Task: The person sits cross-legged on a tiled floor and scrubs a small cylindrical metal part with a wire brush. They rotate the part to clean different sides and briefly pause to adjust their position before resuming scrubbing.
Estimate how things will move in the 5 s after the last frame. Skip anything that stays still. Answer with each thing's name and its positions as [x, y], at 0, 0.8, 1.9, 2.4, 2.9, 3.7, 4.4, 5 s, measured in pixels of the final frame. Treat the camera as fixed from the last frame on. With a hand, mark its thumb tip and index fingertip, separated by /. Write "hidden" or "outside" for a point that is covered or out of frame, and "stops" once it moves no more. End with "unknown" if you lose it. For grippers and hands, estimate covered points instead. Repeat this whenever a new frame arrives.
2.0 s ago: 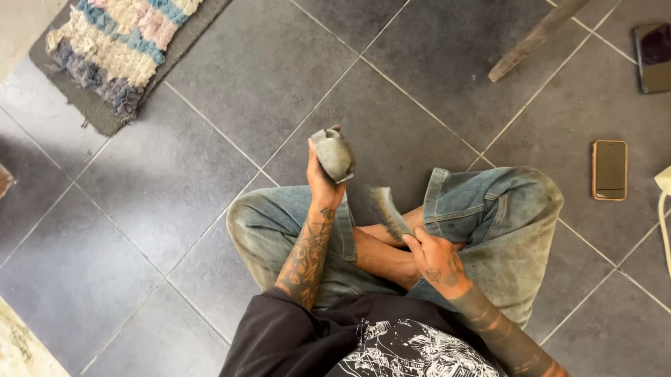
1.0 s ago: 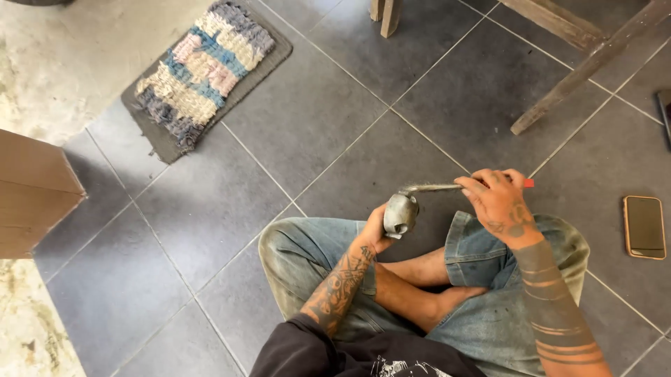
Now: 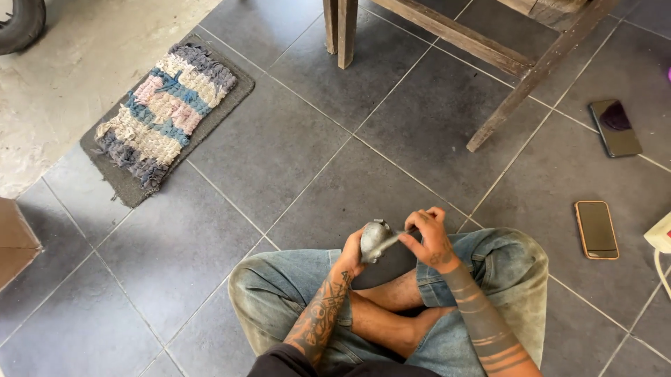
wire brush with red handle: [399, 237] [412, 222] [401, 240] [412, 222] [393, 239] [406, 220] [392, 244] [397, 233]
left hand: [371, 226]/[381, 233] [372, 224]/[381, 231] [371, 226]/[379, 225] [369, 222]/[379, 224] [355, 213]/[375, 220] [360, 211]/[375, 215] [370, 215]/[380, 221] [362, 214]/[375, 218]
right hand: [396, 235]/[407, 231] [415, 219]/[428, 217] [396, 241]/[410, 234] [417, 221]/[427, 219] [391, 240]/[404, 234] [409, 218]/[422, 217] [389, 246]/[402, 238] [395, 235]/[406, 229]

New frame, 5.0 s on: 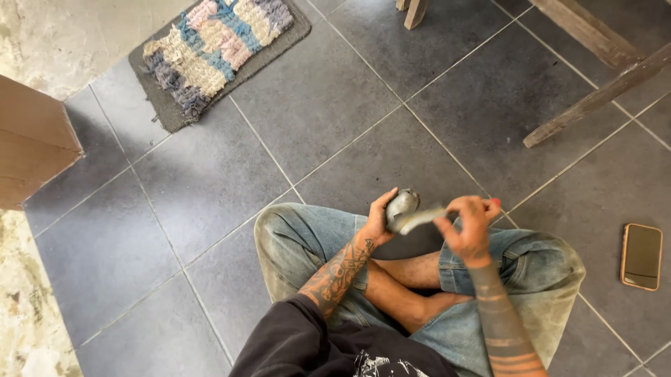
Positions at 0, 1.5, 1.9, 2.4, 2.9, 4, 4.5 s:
gray metal part: [402, 208] [404, 213] [400, 209] [402, 214] [401, 209] [414, 219] [412, 220]
wire brush with red handle: [436, 215] [445, 209] [431, 219] [444, 205] [427, 222] [464, 204] [438, 206]
left hand: [400, 188]/[411, 195] [402, 191]/[412, 200] [397, 188]/[411, 193] [398, 193]/[414, 202] [398, 188]/[413, 194] [416, 204]/[431, 199] [411, 205]/[424, 202]
right hand: [434, 216]/[446, 212] [450, 207]/[458, 208] [430, 217]/[443, 216] [447, 203]/[457, 205] [427, 219]/[438, 218] [476, 206]/[466, 208] [434, 215]/[435, 218]

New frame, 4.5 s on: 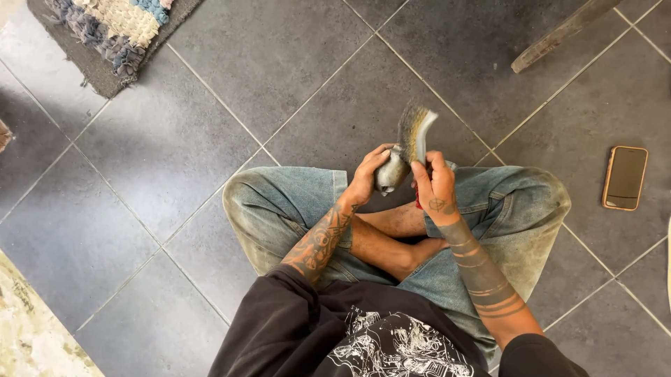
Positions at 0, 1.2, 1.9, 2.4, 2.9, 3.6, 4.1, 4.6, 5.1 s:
gray metal part: [392, 170] [390, 173] [389, 171] [379, 157] [371, 154] [379, 158] stops
wire brush with red handle: [418, 152] [420, 147] [420, 144] [412, 151] [404, 157] [405, 167] [413, 154] [406, 152] [411, 156]
left hand: [389, 155]/[403, 148] [395, 151]/[403, 150] [392, 151]/[403, 146] [374, 138]/[389, 132] [365, 133]/[376, 133] [374, 135]/[384, 146] stops

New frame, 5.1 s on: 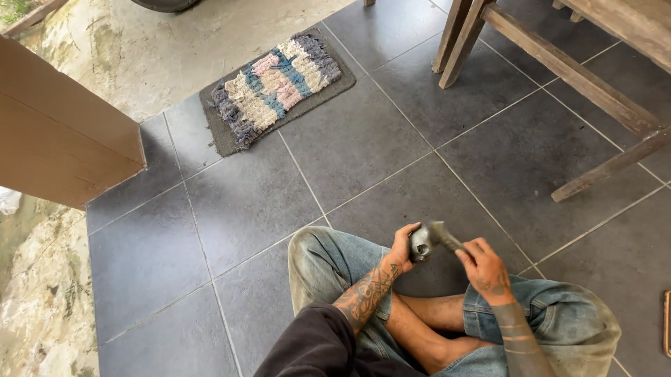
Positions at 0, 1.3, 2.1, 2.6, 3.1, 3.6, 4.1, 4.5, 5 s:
wire brush with red handle: [455, 245] [442, 252] [442, 254] [445, 250] [453, 245] [457, 239] [455, 242] [443, 247] [443, 248]
right hand: [457, 251]/[461, 250] [445, 258]/[448, 255] [444, 260]/[447, 259] [448, 258]/[452, 255] [456, 250]/[461, 251] [459, 246]/[465, 244] [455, 247]/[460, 247] [448, 251]/[450, 254] [446, 253]/[449, 253]

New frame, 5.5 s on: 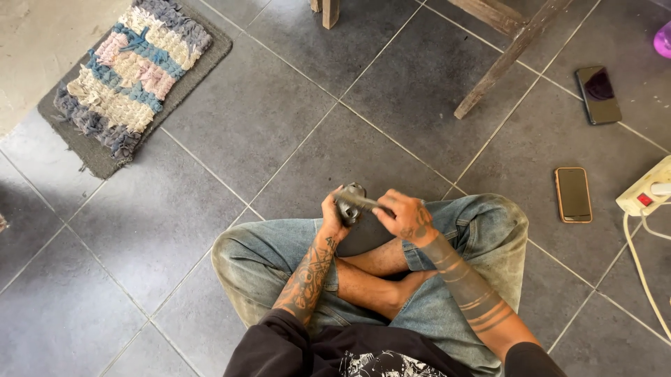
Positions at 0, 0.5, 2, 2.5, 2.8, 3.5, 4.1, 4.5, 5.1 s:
wire brush with red handle: [372, 205] [376, 197] [377, 188] [377, 191] [380, 188] [379, 201] [378, 197] [378, 197] [382, 206]
right hand: [375, 210]/[378, 208] [379, 203]/[382, 202] [379, 196]/[383, 197] [379, 197]/[383, 198] [383, 195]/[387, 195] [379, 205]/[384, 207] [378, 203]/[385, 204] [378, 203]/[386, 205] [379, 209]/[385, 212]

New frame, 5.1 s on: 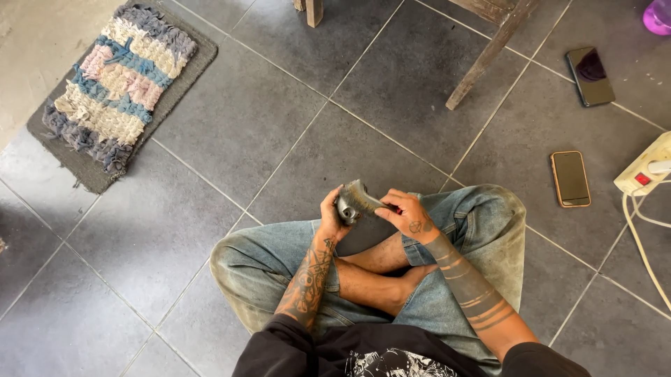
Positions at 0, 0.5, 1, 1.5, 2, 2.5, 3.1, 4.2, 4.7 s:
gray metal part: [349, 205] [346, 202] [347, 204] [339, 192] [340, 189] [341, 190] [339, 190] [341, 187] [333, 188]
wire brush with red handle: [379, 204] [379, 202] [378, 196] [408, 184] [401, 188] [355, 189] [358, 193] [371, 180] [358, 203]
left hand: [340, 186]/[352, 191] [337, 183]/[349, 187] [338, 185]/[350, 191] [325, 183]/[344, 184] [323, 181]/[343, 174] [324, 179]/[345, 174] [323, 183]/[333, 176] [325, 180]/[333, 173] [318, 182]/[324, 174]
right hand: [376, 208]/[382, 210] [375, 206]/[383, 206] [375, 201]/[384, 203] [409, 182]/[408, 185] [397, 222]/[399, 198] [365, 225]/[367, 205] [368, 226]/[368, 209] [379, 216]/[378, 201] [372, 236]/[371, 220]

